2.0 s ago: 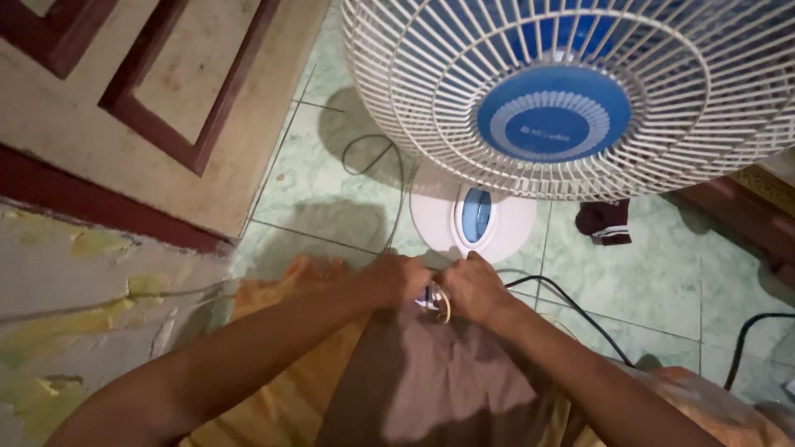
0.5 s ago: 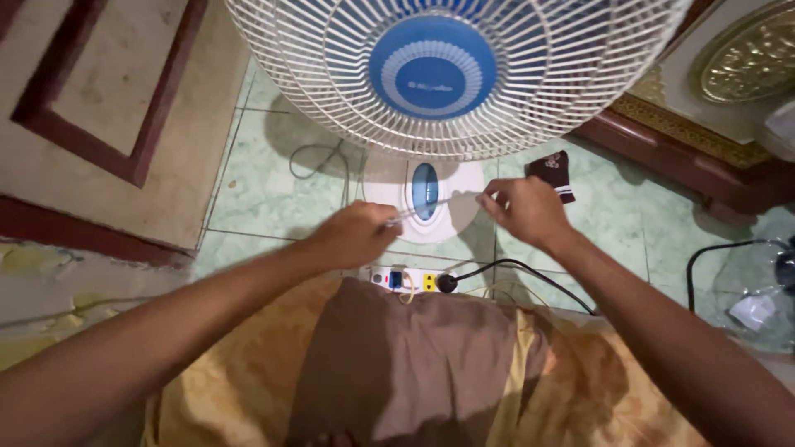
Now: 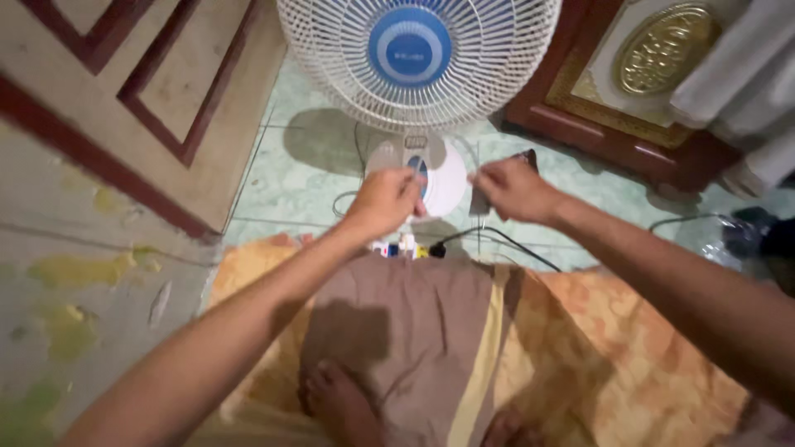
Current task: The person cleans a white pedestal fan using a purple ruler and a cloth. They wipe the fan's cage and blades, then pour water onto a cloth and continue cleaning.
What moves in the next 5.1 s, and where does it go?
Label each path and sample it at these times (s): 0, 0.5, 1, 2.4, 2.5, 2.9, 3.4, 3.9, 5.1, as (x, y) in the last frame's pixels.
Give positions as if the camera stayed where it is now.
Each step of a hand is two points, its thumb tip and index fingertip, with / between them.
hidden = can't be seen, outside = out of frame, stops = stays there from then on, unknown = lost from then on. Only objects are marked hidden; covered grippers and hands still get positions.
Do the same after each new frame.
grey fan plug and cord: (475, 180) (480, 156) (502, 136) (527, 174) (530, 191) (525, 191) (506, 194) stops
left hand: (422, 180)/(423, 193) (446, 190)/(442, 203) (413, 101)/(432, 102) (440, 170)/(431, 166) (420, 181)/(408, 185) (432, 164)/(425, 152) outside outside outside
right hand: (472, 177)/(479, 196) (524, 157)/(500, 193) (532, 88)/(509, 118) (530, 161)/(539, 151) (531, 176)/(542, 171) (532, 168)/(533, 168) outside outside unknown

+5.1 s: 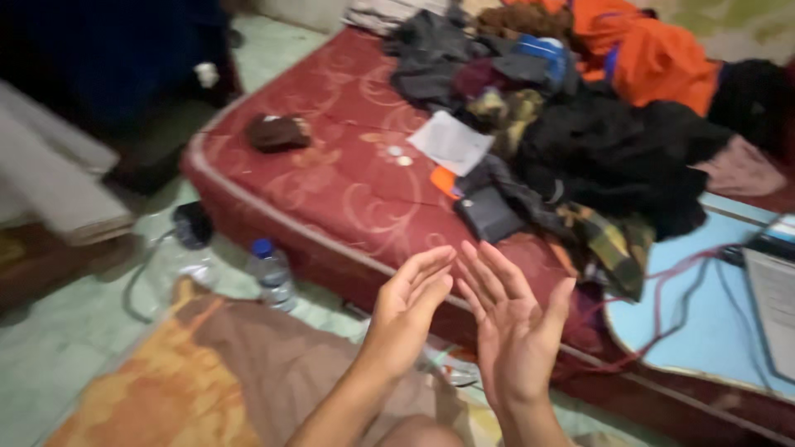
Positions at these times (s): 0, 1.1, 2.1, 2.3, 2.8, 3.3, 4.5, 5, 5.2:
black wallet: (488, 214) (465, 145) (463, 146) (461, 144) (463, 147) (443, 180) (438, 163) hidden hidden
brown sock with white stripes: (277, 133) (277, 133) (277, 133) (277, 133) (277, 133) (277, 133) (353, 148) (144, 250) (5, 327)
bunch of plaid and black clothes: (602, 180) (700, 122) (650, 203) (650, 203) (650, 203) (650, 203) (650, 203) hidden hidden
dark grey jeans: (447, 68) (447, 68) (587, 73) (588, 86) (559, 102) (515, 102) (515, 102) hidden hidden
left hand: (444, 276)/(449, 249) (467, 153)/(437, 148) (466, 164)/(445, 154) (465, 162)/(445, 154) (460, 160)/(445, 153) (422, 201)/(422, 198) (345, 146)/(331, 137) outside outside
right hand: (578, 284)/(483, 247) (770, 104)/outside (648, 77)/(673, 43) (652, 104)/(676, 87) (580, 142)/(614, 113) (444, 190)/(467, 158) (423, 200)/(437, 173) outside outside

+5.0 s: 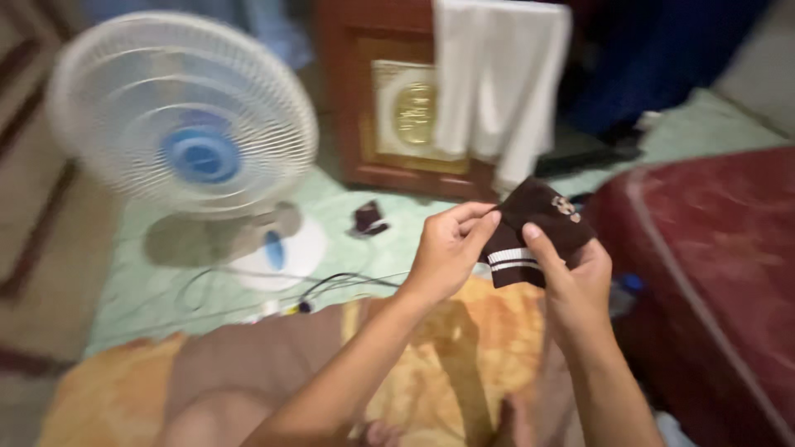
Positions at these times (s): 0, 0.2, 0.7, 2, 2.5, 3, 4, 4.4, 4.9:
white and blue pedestal fan: (200, 154) (200, 154) (200, 154) (200, 154) (200, 154) (268, 178) (280, 178) (276, 176) (263, 173)
brown sock with white stripes: (534, 231) (428, 233) (334, 270) (377, 213) (351, 258) stops
left hand: (499, 217)/(506, 209) (382, 226)/(394, 226) (306, 270)/(309, 268) (364, 177)/(371, 185) outside (119, 28)/outside (139, 70)/(90, 13) (145, 69)/(92, 17) (122, 2)/outside
right hand: (534, 230)/(537, 214) (420, 216)/(416, 212) (342, 263)/(340, 260) (393, 193)/(388, 198) (232, 43)/(245, 26) (159, 18)/outside (176, 19)/(173, 10) (176, 20)/(171, 10) (155, 13)/(170, 10)

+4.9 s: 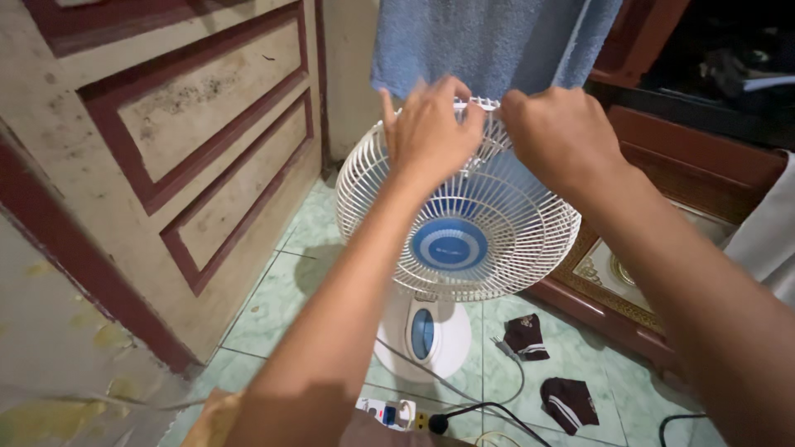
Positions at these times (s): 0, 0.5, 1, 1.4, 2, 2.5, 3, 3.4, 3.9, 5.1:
white and blue pedestal fan: (448, 246) (458, 249) (453, 247) (447, 245) (451, 250) (453, 255) (453, 257) (449, 262) (454, 261) (446, 257)
left hand: (478, 103)/(467, 93) (489, 114)/(468, 99) (488, 124)/(462, 112) (489, 115)/(457, 103) (479, 130)/(457, 113) (486, 138)/(454, 139) (474, 159)/(454, 127) (468, 162)/(454, 133) (474, 159)/(452, 127) (468, 157)/(455, 133)
right hand: (509, 119)/(520, 118) (507, 136)/(526, 131) (493, 132)/(514, 106) (491, 134)/(512, 104) (499, 127)/(517, 113) (501, 130)/(514, 127) (490, 127)/(495, 106) (504, 143)/(502, 131) (500, 140)/(502, 126) (499, 137)/(487, 130)

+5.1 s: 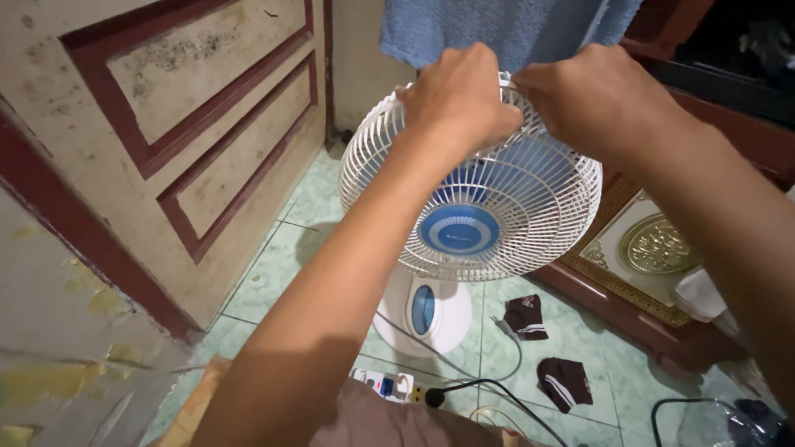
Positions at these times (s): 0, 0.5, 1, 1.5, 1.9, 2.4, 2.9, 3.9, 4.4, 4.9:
white and blue pedestal fan: (458, 231) (455, 232) (465, 237) (480, 249) (471, 249) (474, 248) (474, 245) (492, 241) (491, 232) (479, 223)
left hand: (499, 120)/(483, 91) (497, 109)/(481, 93) (434, 165)/(371, 99) (416, 157)/(390, 112) (421, 157)/(388, 119) (432, 150)/(372, 109) (399, 160)/(378, 107) (414, 176)/(429, 160) (429, 118)/(405, 71) (470, 90)/(465, 40)
right hand: (537, 97)/(522, 88) (533, 90)/(528, 76) (515, 97)/(548, 104) (454, 119)/(436, 113) (442, 129)/(440, 122) (429, 134)/(420, 109) (439, 128)/(430, 108) (461, 179)/(482, 83) (447, 150)/(504, 39) (624, 155)/(612, 149)

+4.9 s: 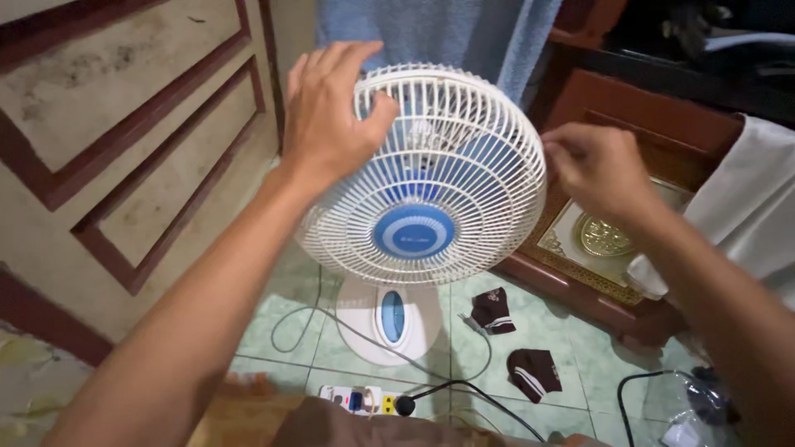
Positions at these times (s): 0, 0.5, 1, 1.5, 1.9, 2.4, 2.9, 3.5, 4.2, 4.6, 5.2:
white and blue pedestal fan: (414, 233) (388, 203) (398, 214) (394, 215) (394, 217) (399, 221) (411, 217) (404, 216) (410, 227) (408, 220) (409, 205)
left hand: (385, 97)/(376, 44) (523, 146)/(479, 75) (511, 127)/(469, 94) (510, 156)/(461, 105) (513, 153)/(461, 107) (513, 165)/(503, 65) (503, 191)/(508, 124) (490, 208)/(530, 140) (500, 202)/(519, 98) (498, 199)/(519, 130) (500, 167)/(531, 104)
right hand: (552, 154)/(542, 148) (536, 154)/(529, 135) (532, 148)/(527, 144) (529, 156)/(528, 150) (526, 151)/(532, 154) (531, 140)/(535, 148) (532, 138)/(542, 145) (535, 137)/(544, 148) (530, 137)/(540, 151) (533, 139)/(539, 151) (534, 147)/(533, 141)

